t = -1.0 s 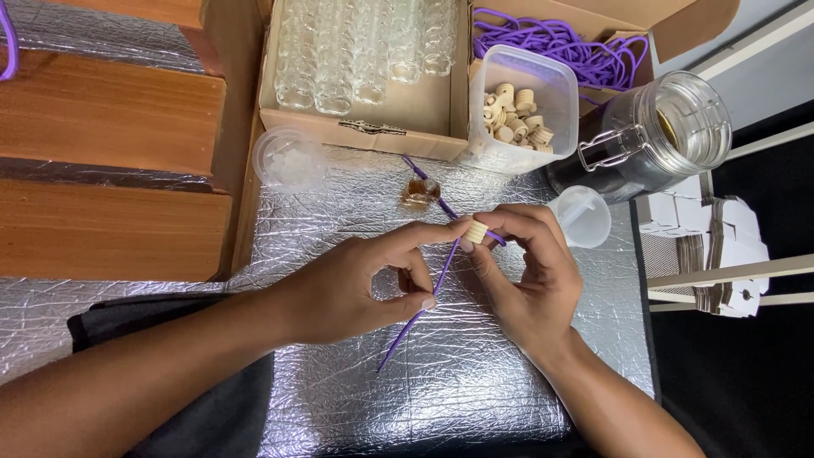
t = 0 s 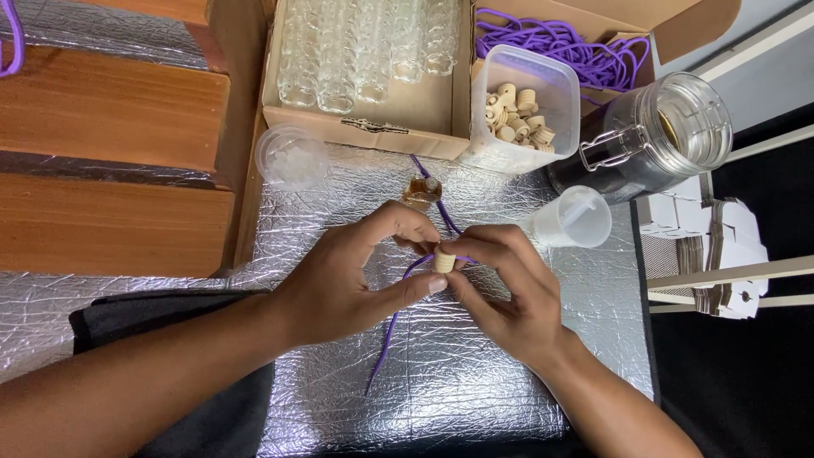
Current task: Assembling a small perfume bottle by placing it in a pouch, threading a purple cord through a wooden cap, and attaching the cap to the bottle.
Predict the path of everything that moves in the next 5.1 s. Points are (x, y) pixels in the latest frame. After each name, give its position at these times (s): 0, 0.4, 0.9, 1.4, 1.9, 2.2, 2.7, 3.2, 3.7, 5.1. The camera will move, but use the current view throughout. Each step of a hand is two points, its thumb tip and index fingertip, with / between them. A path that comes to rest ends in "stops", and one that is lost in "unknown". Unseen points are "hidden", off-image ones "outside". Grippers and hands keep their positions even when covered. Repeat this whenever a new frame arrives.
small wooden cap: (444, 261) (441, 265) (440, 265) (397, 185) (375, 154) (374, 155) (413, 206) (452, 242) (456, 239) (439, 257)
purple cord: (425, 260) (423, 264) (447, 296) (420, 241) (418, 230) (420, 224) (433, 256) (452, 274) stops
left hand: (437, 283)/(437, 239) (435, 283)/(449, 258) (441, 279)/(448, 251) (398, 195)/(406, 163) (376, 163)/(381, 131) (378, 166)/(382, 135) (412, 220)/(424, 184) (424, 251)/(441, 231) (428, 258)/(446, 226) (434, 274)/(449, 219)
right hand: (443, 274)/(450, 246) (500, 251)/(476, 214) (463, 277)/(422, 312) (425, 328)/(419, 347) (435, 312)/(434, 327) (439, 287)/(402, 313) (462, 248)/(466, 194) (450, 258)/(456, 227) (456, 255)/(459, 224) (453, 286)/(456, 233)

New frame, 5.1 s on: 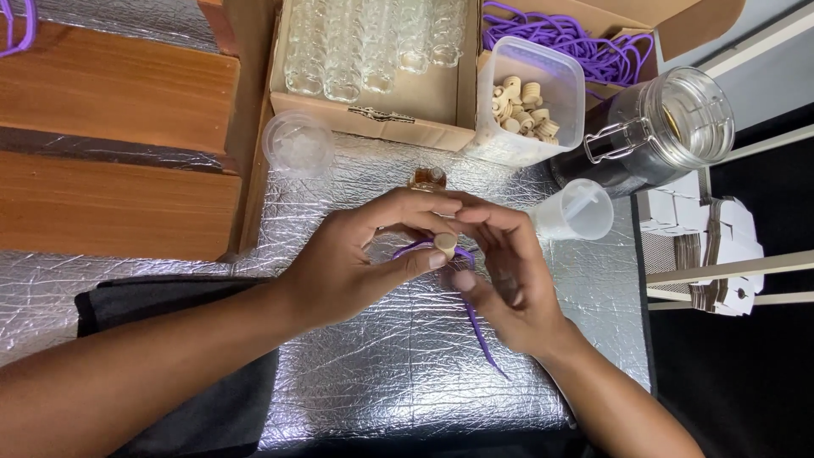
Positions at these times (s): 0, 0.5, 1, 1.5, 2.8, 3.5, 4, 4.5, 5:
small wooden cap: (445, 243) (427, 216) (384, 149) (382, 146) (453, 233) (456, 232) (456, 231) (443, 247) (446, 255)
purple cord: (463, 257) (450, 244) (422, 214) (422, 214) (446, 265) (446, 266) (445, 266) (457, 260) (454, 288)
left hand: (441, 260)/(455, 207) (426, 231)/(440, 199) (386, 156)/(392, 119) (381, 154)/(388, 122) (431, 240)/(444, 227) (429, 242)/(443, 226) (431, 244)/(446, 225) (441, 255)/(450, 204) (448, 261)/(469, 240)
right hand: (458, 273)/(462, 221) (453, 267)/(414, 281) (437, 287)/(422, 310) (435, 282)/(404, 300) (456, 249)/(457, 219) (458, 249)/(457, 219) (458, 246)/(460, 216) (446, 281)/(457, 214) (472, 260)/(422, 221)

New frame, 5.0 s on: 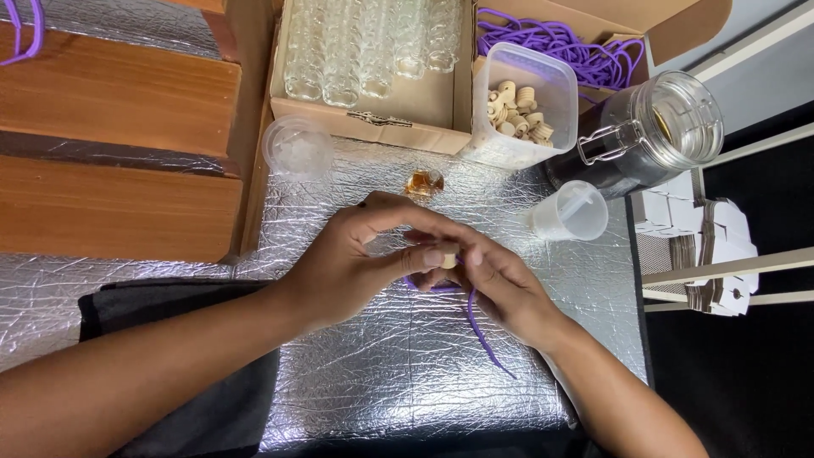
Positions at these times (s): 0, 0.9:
small wooden cap: (446, 254) (416, 191)
purple cord: (454, 288) (445, 238)
left hand: (448, 261)/(468, 240) (412, 201)/(431, 174)
right hand: (472, 259)/(422, 222) (448, 272)/(440, 298)

